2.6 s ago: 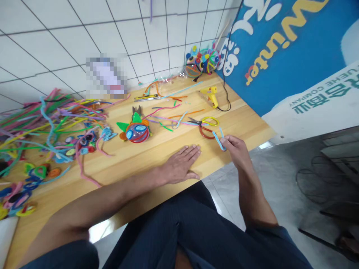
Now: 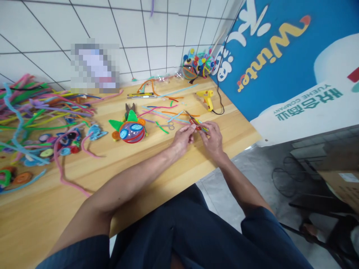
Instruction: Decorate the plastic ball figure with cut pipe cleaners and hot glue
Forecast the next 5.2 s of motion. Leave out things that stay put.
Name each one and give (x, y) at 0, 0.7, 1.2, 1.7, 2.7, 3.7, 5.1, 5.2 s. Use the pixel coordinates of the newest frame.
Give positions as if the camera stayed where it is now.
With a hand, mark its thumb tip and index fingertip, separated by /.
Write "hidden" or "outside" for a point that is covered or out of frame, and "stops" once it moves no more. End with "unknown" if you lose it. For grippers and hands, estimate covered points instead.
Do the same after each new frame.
bent light blue pipe cleaner: (202, 127) (200, 125) (202, 116) (203, 112) (210, 107) stops
red and yellow handled scissors: (196, 125) (195, 124) (197, 115) (200, 110) (203, 105) stops
thin pink pipe cleaner: (154, 108) (154, 108) (154, 108) (154, 108) (154, 108) (154, 100) (159, 95) (160, 93)
straight light blue pipe cleaner: (176, 117) (176, 117) (176, 117) (176, 117) (176, 117) (174, 98) (176, 95) (175, 94)
pale lilac pipe cleaner: (166, 117) (166, 117) (166, 117) (166, 117) (166, 117) (172, 96) (177, 97) (183, 95)
left hand: (198, 123)/(194, 129) (199, 121)/(196, 129) (190, 141)/(188, 147) (185, 131)/(186, 132) (185, 141)/(184, 132) (196, 126)/(191, 112) (189, 111)/(186, 102) (187, 112)/(187, 104)
right hand: (200, 130)/(197, 125) (199, 130)/(197, 126) (203, 120)/(199, 120) (206, 114)/(204, 115) (193, 123)/(193, 122) (189, 98)/(186, 99) (189, 99)/(186, 100) unknown

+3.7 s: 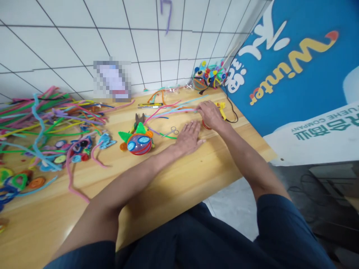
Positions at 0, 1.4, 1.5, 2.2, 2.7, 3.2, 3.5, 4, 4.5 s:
red and yellow handled scissors: (206, 123) (206, 123) (206, 123) (206, 123) (206, 123) (206, 123) (213, 121) (212, 120) (210, 121)
pale lilac pipe cleaner: (181, 110) (186, 109) (191, 108) stops
left hand: (204, 139)/(199, 125) (198, 123)/(195, 113) (195, 124)/(196, 115) (204, 127)/(201, 118) (202, 124)/(198, 114) (204, 124)/(203, 118) (202, 125)/(202, 121) (201, 121)/(196, 113) (205, 171)/(199, 151)

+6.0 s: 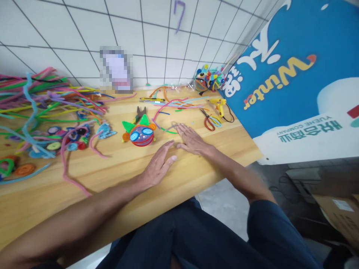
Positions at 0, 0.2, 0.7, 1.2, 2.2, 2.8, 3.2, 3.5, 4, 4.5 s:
left hand: (175, 157)/(175, 143) (175, 157)/(174, 144) (175, 158)/(175, 145) (175, 158)/(177, 147) (175, 158)/(178, 150) (170, 153)/(174, 146) (167, 150)/(172, 144) (167, 151)/(172, 144) (169, 151)/(174, 146) (171, 153)/(176, 150)
right hand: (178, 144)/(178, 125) (185, 129)/(188, 115) (181, 131)/(185, 116) (178, 135)/(179, 121) (183, 152)/(186, 131) (183, 147)/(185, 129) (170, 190)/(168, 156) (175, 164)/(174, 141) (192, 156)/(191, 135) (183, 133)/(194, 120)

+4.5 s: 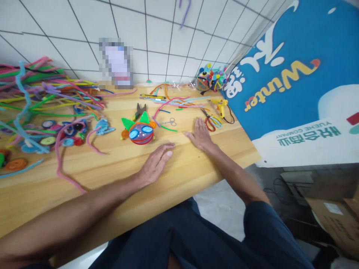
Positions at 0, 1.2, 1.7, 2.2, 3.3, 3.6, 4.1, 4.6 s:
left hand: (171, 152)/(176, 149) (173, 154)/(178, 154) (174, 156)/(179, 157) (175, 156)/(178, 161) (175, 157)/(177, 163) (175, 157)/(177, 163) (175, 156)/(179, 156) (220, 127)/(221, 115)
right hand: (183, 133)/(195, 120) (190, 133)/(192, 118) (188, 147)/(194, 129) (183, 141)/(186, 123) (177, 136)/(184, 119) (181, 131)/(188, 117) (222, 106)/(203, 103) unknown

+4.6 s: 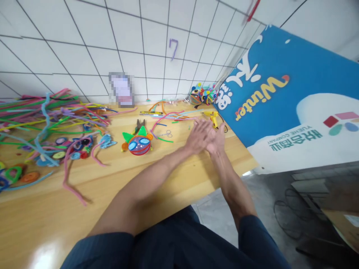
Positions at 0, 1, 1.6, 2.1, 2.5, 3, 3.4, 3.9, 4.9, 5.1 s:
straight light blue pipe cleaner: (179, 117) (179, 117) (179, 117) (179, 117) (179, 117) (179, 117) (179, 117) (191, 111) stops
left hand: (211, 136)/(212, 125) (182, 138)/(187, 142) (183, 160)/(186, 165) (185, 162)/(187, 169) (185, 162)/(186, 170) (185, 162)/(185, 171) (185, 162)/(184, 172) (182, 159)/(184, 167) (204, 150)/(205, 141) unknown

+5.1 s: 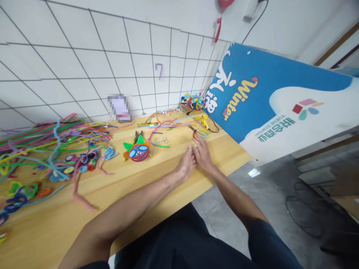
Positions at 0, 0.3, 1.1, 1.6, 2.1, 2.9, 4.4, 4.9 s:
bent light blue pipe cleaner: (203, 134) (200, 136) (194, 142) (180, 157) (176, 164) (181, 164) (177, 161) (177, 163)
red and yellow handled scissors: (196, 132) (197, 133) (187, 140) (187, 140) (187, 140) (187, 140) (185, 161) (184, 164)
right hand: (194, 146)/(192, 139) (201, 134)/(201, 134) (196, 142)/(197, 143) (179, 155)/(183, 156) (173, 161)/(175, 164) (177, 159)/(179, 161) (185, 166)/(180, 156) (182, 168)/(177, 160)

